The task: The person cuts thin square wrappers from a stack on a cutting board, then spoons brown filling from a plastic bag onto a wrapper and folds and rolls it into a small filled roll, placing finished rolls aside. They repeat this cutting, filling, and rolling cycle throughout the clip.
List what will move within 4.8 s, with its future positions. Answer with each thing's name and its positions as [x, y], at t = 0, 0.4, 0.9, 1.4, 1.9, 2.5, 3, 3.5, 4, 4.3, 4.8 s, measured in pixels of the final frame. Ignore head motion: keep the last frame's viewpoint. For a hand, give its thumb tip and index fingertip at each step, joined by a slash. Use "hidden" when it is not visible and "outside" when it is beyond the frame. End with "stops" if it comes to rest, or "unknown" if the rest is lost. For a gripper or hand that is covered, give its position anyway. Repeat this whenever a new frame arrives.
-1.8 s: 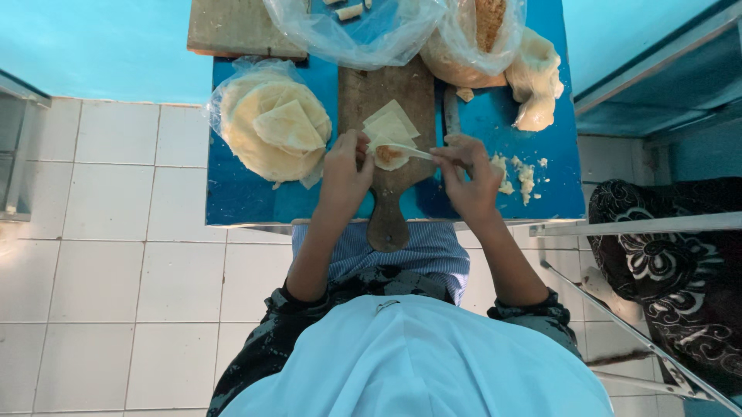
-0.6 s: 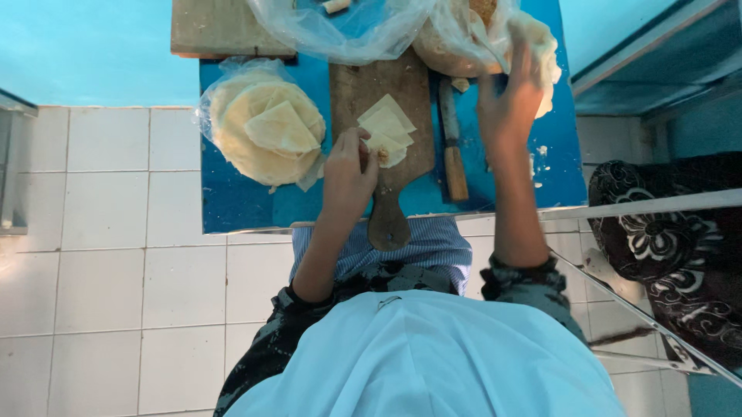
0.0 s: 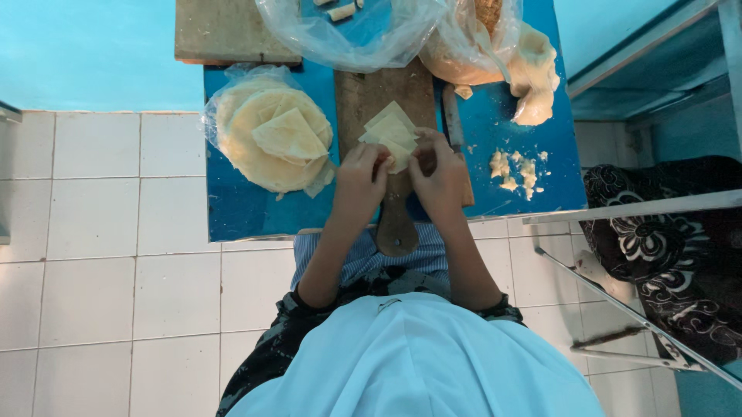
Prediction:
thin pale pastry wrapper: [392, 152] [389, 148] [390, 150] [388, 148] [392, 142] [387, 141] [389, 137] [387, 134] [394, 134] [399, 131] [396, 151]
left hand: [387, 162]/[384, 155] [388, 162]/[388, 148] [387, 166]/[386, 158] [385, 166]/[387, 159] [383, 157]/[385, 156] [378, 162]/[383, 155] [378, 154]/[381, 151] [378, 151]/[378, 145] [369, 145]/[369, 120] [379, 145]/[371, 122] [399, 158]/[377, 121]
right hand: [410, 159]/[417, 132] [401, 166]/[407, 139] [401, 175]/[404, 147] [400, 166]/[403, 141] [403, 156]/[399, 123] [397, 159]/[389, 120] [400, 153]/[387, 114] [402, 154]/[383, 114] [396, 148]/[380, 113] [395, 132]/[412, 86] [402, 157]/[401, 103]

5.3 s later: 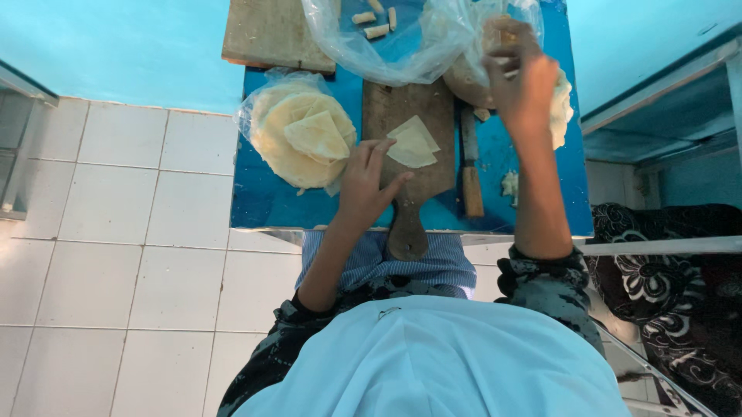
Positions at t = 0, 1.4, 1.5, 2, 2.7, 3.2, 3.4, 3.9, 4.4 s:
white plastic spoon: hidden [543, 58] [539, 72] [430, 147] [535, 68] [521, 67] [531, 76] [435, 156] [423, 152]
thin pale pastry wrapper: [410, 148] [410, 148] [410, 148] [424, 145] [424, 142] [426, 133] [424, 135] stops
left hand: [410, 174]/[390, 140] [398, 160]/[384, 144] [398, 158]/[386, 146] [390, 148]/[387, 132] [394, 153]/[392, 134] stops
right hand: [480, 69]/[501, 30] [581, 56]/[600, 44] [577, 71]/[600, 57] [458, 147]/[468, 132] [552, 83]/[570, 71] [551, 63]/[569, 48] [567, 80]/[590, 66] [468, 161]/[480, 149] [454, 170]/[459, 164]

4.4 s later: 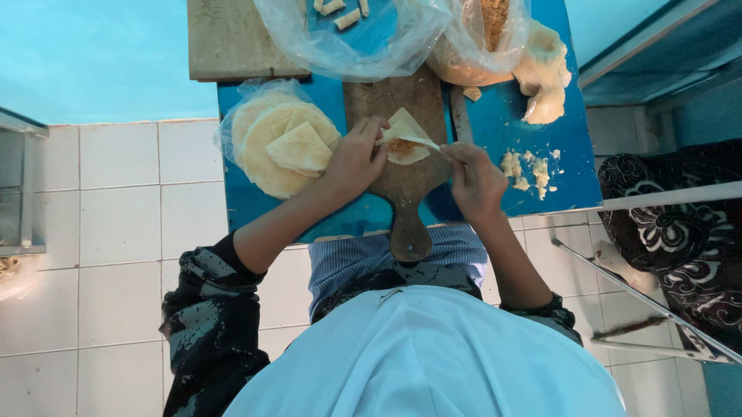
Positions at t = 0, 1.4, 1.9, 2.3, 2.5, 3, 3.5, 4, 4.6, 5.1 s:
white plastic spoon: [415, 140] [498, 43] stops
left hand: [383, 146]/[386, 127] [386, 144]/[392, 131] [394, 149]/[397, 138] [397, 149]/[400, 140] [396, 150]/[399, 133] [397, 156]/[398, 147] [396, 158]/[398, 152] [395, 152]/[397, 147] [397, 159]/[398, 153] [395, 155]/[396, 147]
right hand: [450, 154]/[454, 148] [484, 88]/[505, 53] [427, 152]/[435, 123] [413, 151]/[423, 122] [409, 154]/[415, 127] [412, 162]/[412, 142] [407, 159]/[412, 135] [410, 151]/[411, 117] [409, 155]/[408, 129] [408, 153]/[409, 119]

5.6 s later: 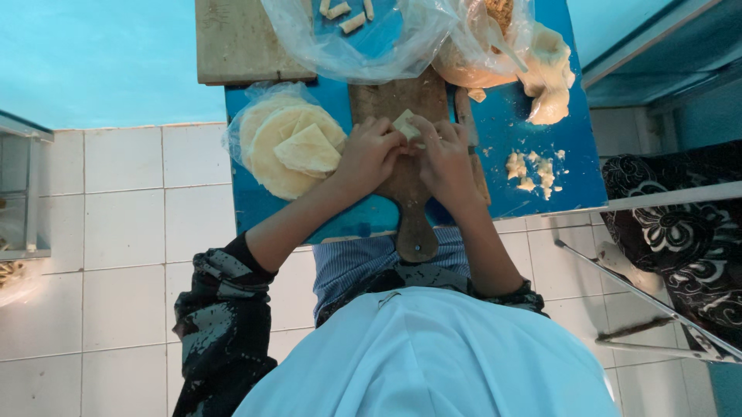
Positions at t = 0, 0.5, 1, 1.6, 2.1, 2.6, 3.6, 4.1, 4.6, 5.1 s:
white plastic spoon: [504, 46] [504, 46] [504, 46] [504, 46] [504, 46] [508, 42] [514, 33] [477, 102] [427, 132] [521, 64]
thin pale pastry wrapper: [408, 132] [406, 134] [403, 133] [423, 114] [410, 136] [395, 33] [339, 29] stops
thin pale pastry wrapper: [407, 119] [407, 119] [407, 119] [407, 119] [407, 119] [407, 119] [407, 119] [407, 119] [426, 136] [425, 135]
left hand: [402, 151]/[401, 147] [400, 149]/[402, 139] [395, 142]/[399, 131] [402, 139]/[402, 104] [411, 146]/[400, 101] [397, 125]/[394, 102] [403, 150]/[392, 126] [397, 138]/[392, 123] [389, 136]/[384, 109] [393, 130]/[389, 108]
right hand: [422, 152]/[413, 121] [423, 149]/[412, 118] [418, 152]/[413, 131] [423, 125]/[441, 92] [416, 147]/[419, 97] [458, 77]/[489, 19] [546, 30]/outside [519, 104]/[529, 75] [465, 139]/[463, 130] [547, 90]/[558, 76]

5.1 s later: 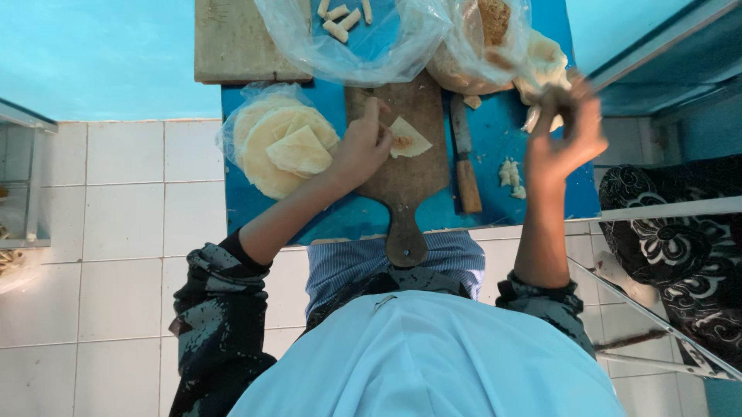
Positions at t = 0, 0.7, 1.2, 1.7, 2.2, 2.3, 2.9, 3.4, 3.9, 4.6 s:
white plastic spoon: [516, 70] [502, 58] stops
thin pale pastry wrapper: [406, 139] [408, 139] [399, 135] [400, 136] [401, 132] [402, 132] [402, 132] [401, 127] [402, 126] [393, 118]
left hand: [388, 133]/[385, 111] [400, 146]/[400, 139] [402, 148]/[401, 139] [404, 151]/[402, 143] [402, 152]/[406, 143] [402, 149]/[405, 143] [396, 141]/[401, 138] [396, 142]/[402, 137] [394, 131]/[396, 128] [390, 131]/[395, 121]
right hand: [543, 96]/[554, 82] [426, 154]/[433, 126] [418, 148]/[425, 117] [420, 159]/[418, 124] [418, 152]/[415, 114] [419, 150]/[412, 116] [418, 142]/[406, 115] [413, 142]/[406, 106] [418, 131]/[403, 97] [411, 129]/[396, 97]

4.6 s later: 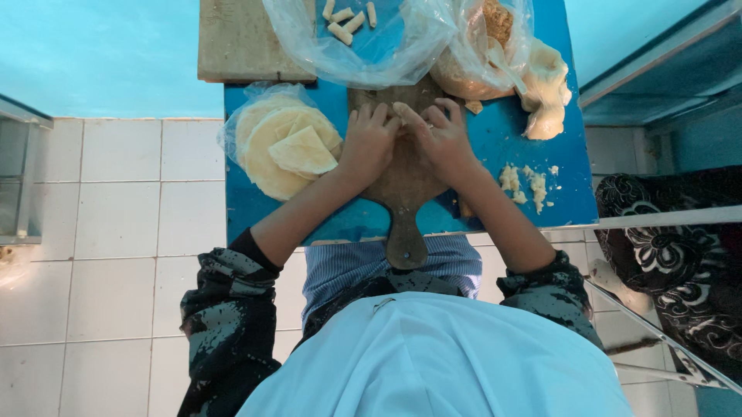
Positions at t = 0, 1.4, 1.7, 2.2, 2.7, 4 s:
thin pale pastry wrapper: [397, 122] [405, 126] [405, 126] [407, 129] [405, 120] [359, 53]
left hand: [392, 135]/[396, 125] [405, 134]/[409, 117] [406, 124]/[403, 115] [403, 129]/[405, 118] [399, 122]/[398, 100] [289, 137]/[275, 119]
right hand: [412, 133]/[399, 100] [416, 123]/[441, 62] [410, 127]/[438, 79] [411, 124]/[431, 84] [409, 124]/[440, 80] [422, 114]/[433, 87]

